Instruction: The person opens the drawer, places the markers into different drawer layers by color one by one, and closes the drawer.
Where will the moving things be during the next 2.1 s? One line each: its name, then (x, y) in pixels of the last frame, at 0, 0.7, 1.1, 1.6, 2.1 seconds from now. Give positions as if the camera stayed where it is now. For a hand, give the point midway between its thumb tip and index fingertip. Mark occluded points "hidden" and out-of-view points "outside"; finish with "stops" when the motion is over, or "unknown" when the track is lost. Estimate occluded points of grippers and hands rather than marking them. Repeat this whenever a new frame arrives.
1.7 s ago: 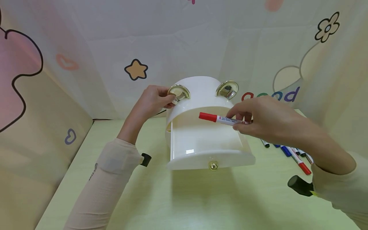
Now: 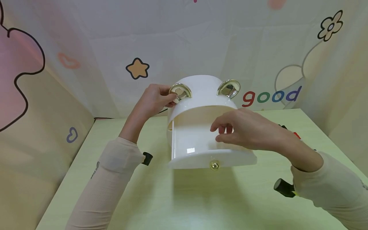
right hand: (215, 137) (235, 128) (254, 122) (270, 123) (283, 126)

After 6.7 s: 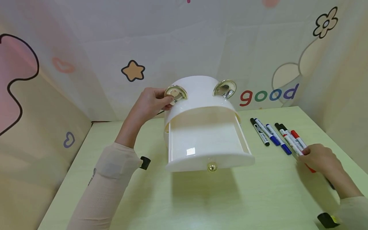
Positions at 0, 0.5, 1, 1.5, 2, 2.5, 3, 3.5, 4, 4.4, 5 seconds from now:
red-capped white marker with red print: hidden hidden hidden (293, 130) (285, 122) (282, 118) (277, 115) (268, 114) (256, 114) (248, 115) (233, 117)

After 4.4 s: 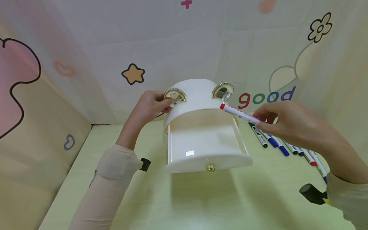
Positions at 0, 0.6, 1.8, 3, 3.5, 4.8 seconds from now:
red-capped white marker with red print: (246, 116) (231, 119) (208, 133) (203, 154) stops
right hand: (252, 126) (238, 125) (215, 135) (224, 129) (241, 121) (281, 114)

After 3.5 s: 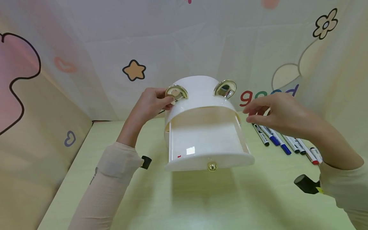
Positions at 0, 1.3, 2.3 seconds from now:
right hand: (243, 119) (284, 112) (300, 118)

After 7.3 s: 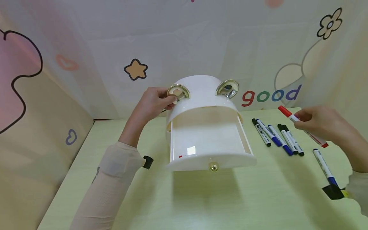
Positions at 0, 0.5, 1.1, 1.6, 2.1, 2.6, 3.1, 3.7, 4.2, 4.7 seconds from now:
red-capped white marker with red print: (302, 127) (296, 122) (277, 118) (260, 117) (243, 119) (226, 123) (213, 131) (210, 134) (209, 150) (209, 150)
right hand: (290, 122) (283, 119) (268, 118) (251, 118) (236, 121) (221, 125) (209, 132) (206, 135) (209, 135) (217, 132)

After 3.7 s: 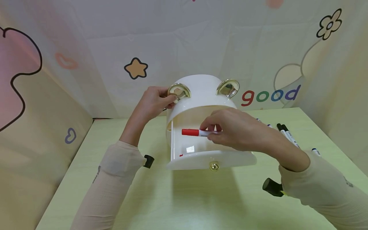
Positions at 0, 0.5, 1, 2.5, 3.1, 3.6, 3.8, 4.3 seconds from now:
red-capped white marker with red print: (211, 134) (210, 149) stops
right hand: (206, 134) (209, 134) (218, 131) (244, 148) (226, 168) (217, 169) (214, 169) (212, 169)

